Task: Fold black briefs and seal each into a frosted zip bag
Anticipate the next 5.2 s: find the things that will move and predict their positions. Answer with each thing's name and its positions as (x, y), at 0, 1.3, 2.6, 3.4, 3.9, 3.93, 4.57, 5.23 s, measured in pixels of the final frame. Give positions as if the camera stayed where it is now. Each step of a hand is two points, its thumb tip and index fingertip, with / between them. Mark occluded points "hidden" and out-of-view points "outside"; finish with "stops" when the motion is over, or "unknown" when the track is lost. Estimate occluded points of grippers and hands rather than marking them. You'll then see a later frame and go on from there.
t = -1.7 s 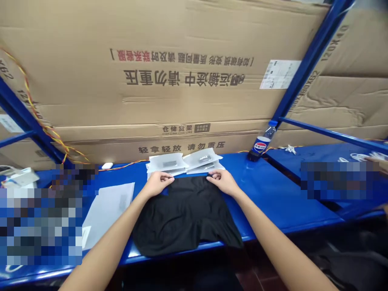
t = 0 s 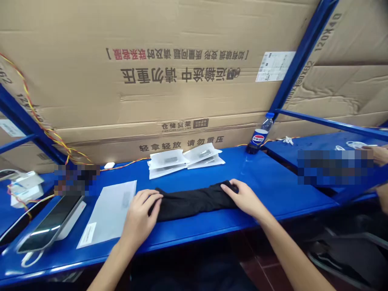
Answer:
black briefs: (194, 201) (187, 199) (211, 201) (162, 227) (160, 212) (160, 211) (153, 207) hidden
frosted zip bag with white label: (110, 213) (110, 213) (150, 204) (157, 197) (160, 196) (160, 195) (151, 198) (159, 200)
left hand: (159, 200)/(163, 199) (161, 208)/(166, 207) (147, 225)/(162, 207) (144, 225)/(174, 199) (148, 219)/(162, 191) (148, 220)/(163, 191) (137, 215)/(143, 195) (140, 231)/(147, 227)
right hand: (221, 184)/(225, 189) (195, 188)/(197, 184) (207, 200)/(213, 186) (165, 213)/(155, 204) (165, 201)/(160, 195) (165, 201)/(160, 195) (163, 198)/(153, 192) (171, 224)/(170, 221)

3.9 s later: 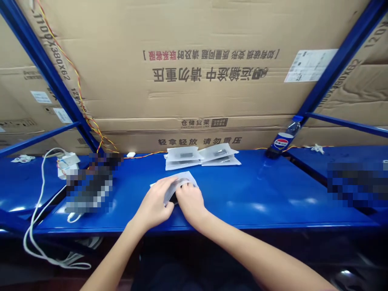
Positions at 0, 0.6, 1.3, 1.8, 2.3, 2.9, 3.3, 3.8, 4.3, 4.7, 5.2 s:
black briefs: (174, 198) (168, 193) hidden hidden hidden hidden hidden hidden hidden hidden hidden
frosted zip bag with white label: (175, 184) (166, 186) (174, 188) (168, 195) (153, 190) (143, 161) (146, 161) stops
left hand: (165, 202)/(179, 178) (156, 196)/(162, 180) (158, 209)/(165, 207) (154, 215)/(162, 213) (128, 209)/(125, 200) (152, 213)/(161, 197) unknown
right hand: (179, 189)/(175, 184) (178, 186)/(169, 180) (186, 207)/(185, 205) (181, 204)/(179, 207) (165, 187)/(156, 182) (149, 172)/(145, 165) (199, 197)/(201, 184) (202, 200)/(206, 187) stops

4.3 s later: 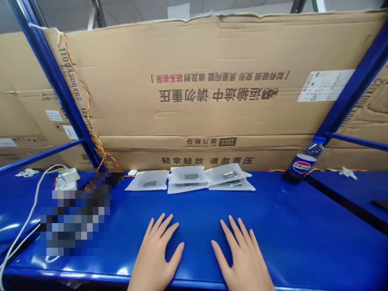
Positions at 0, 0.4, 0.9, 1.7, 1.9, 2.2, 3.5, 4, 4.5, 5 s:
left hand: (178, 242)/(180, 223) (179, 242)/(181, 223) (180, 242)/(181, 224) (180, 241)/(181, 223) (181, 242)/(181, 224) (179, 240)/(180, 225) (178, 240)/(181, 223) (178, 239)/(181, 222) (166, 208)/(169, 203) (163, 188)/(163, 192)

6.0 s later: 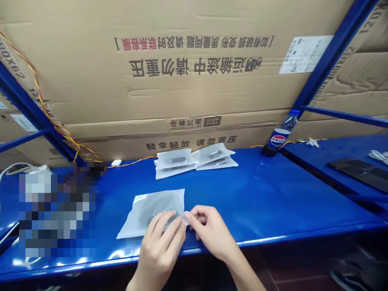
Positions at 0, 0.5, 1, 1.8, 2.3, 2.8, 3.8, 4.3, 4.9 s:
black briefs: hidden hidden hidden (181, 213) (173, 213) (180, 208) (195, 202) (194, 200) (199, 218)
frosted zip bag with white label: (152, 213) (179, 201) (180, 201) (183, 212) (172, 219) (138, 213) (117, 201) stops
left hand: (181, 228)/(187, 227) (156, 228)/(162, 230) (179, 220)/(174, 223) (187, 209)/(187, 216) (155, 195)/(156, 205) (117, 196)/(110, 194) (165, 210)/(165, 197) (156, 199)/(155, 201) (171, 214)/(174, 207)
right hand: (181, 212)/(191, 227) (208, 192)/(216, 207) (206, 212)/(204, 219) (182, 194)/(184, 199) (179, 199)/(184, 190) (176, 228)/(176, 203) (229, 189)/(232, 182) (231, 183)/(233, 186) (235, 207)/(229, 198)

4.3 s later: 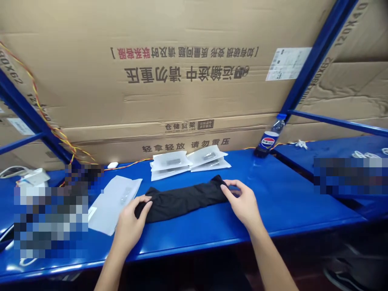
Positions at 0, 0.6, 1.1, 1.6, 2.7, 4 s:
black briefs: (187, 200) (192, 218) (186, 212) (187, 208) (188, 199) (191, 201)
left hand: (151, 200)/(150, 202) (165, 214)/(168, 207) (176, 174)/(171, 180) (174, 179)/(171, 179) (157, 192)/(154, 195) (160, 222)/(167, 223)
right hand: (222, 184)/(225, 186) (226, 206)/(220, 198) (204, 167)/(207, 171) (210, 172)/(214, 171) (219, 184)/(225, 191) (210, 191)/(220, 198)

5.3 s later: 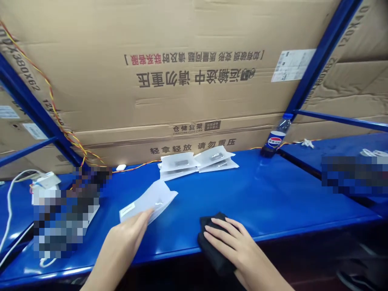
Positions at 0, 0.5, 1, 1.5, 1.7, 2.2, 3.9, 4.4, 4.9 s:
black briefs: (216, 242) (263, 210) (208, 237) (188, 219) (185, 223) (196, 225) hidden hidden hidden
frosted zip bag with white label: (150, 203) (192, 202) (192, 201) (190, 201) (190, 208) (194, 219) (137, 175) stops
frosted zip bag with black contents: (178, 162) (178, 162) (178, 162) (178, 162) (178, 162) (178, 162) (183, 160) (186, 167) (176, 204)
left hand: (145, 222)/(154, 212) (181, 223)/(200, 208) (184, 232)/(205, 201) (179, 226)/(205, 199) (167, 224)/(186, 201) (162, 248)/(177, 243) unknown
right hand: (228, 249)/(202, 236) (248, 210)/(257, 191) (212, 238)/(199, 230) (190, 210)/(182, 202) (192, 221)/(179, 212) (216, 244)/(204, 242) (149, 180)/(149, 170) (194, 177)/(182, 167) (187, 207)/(178, 203)

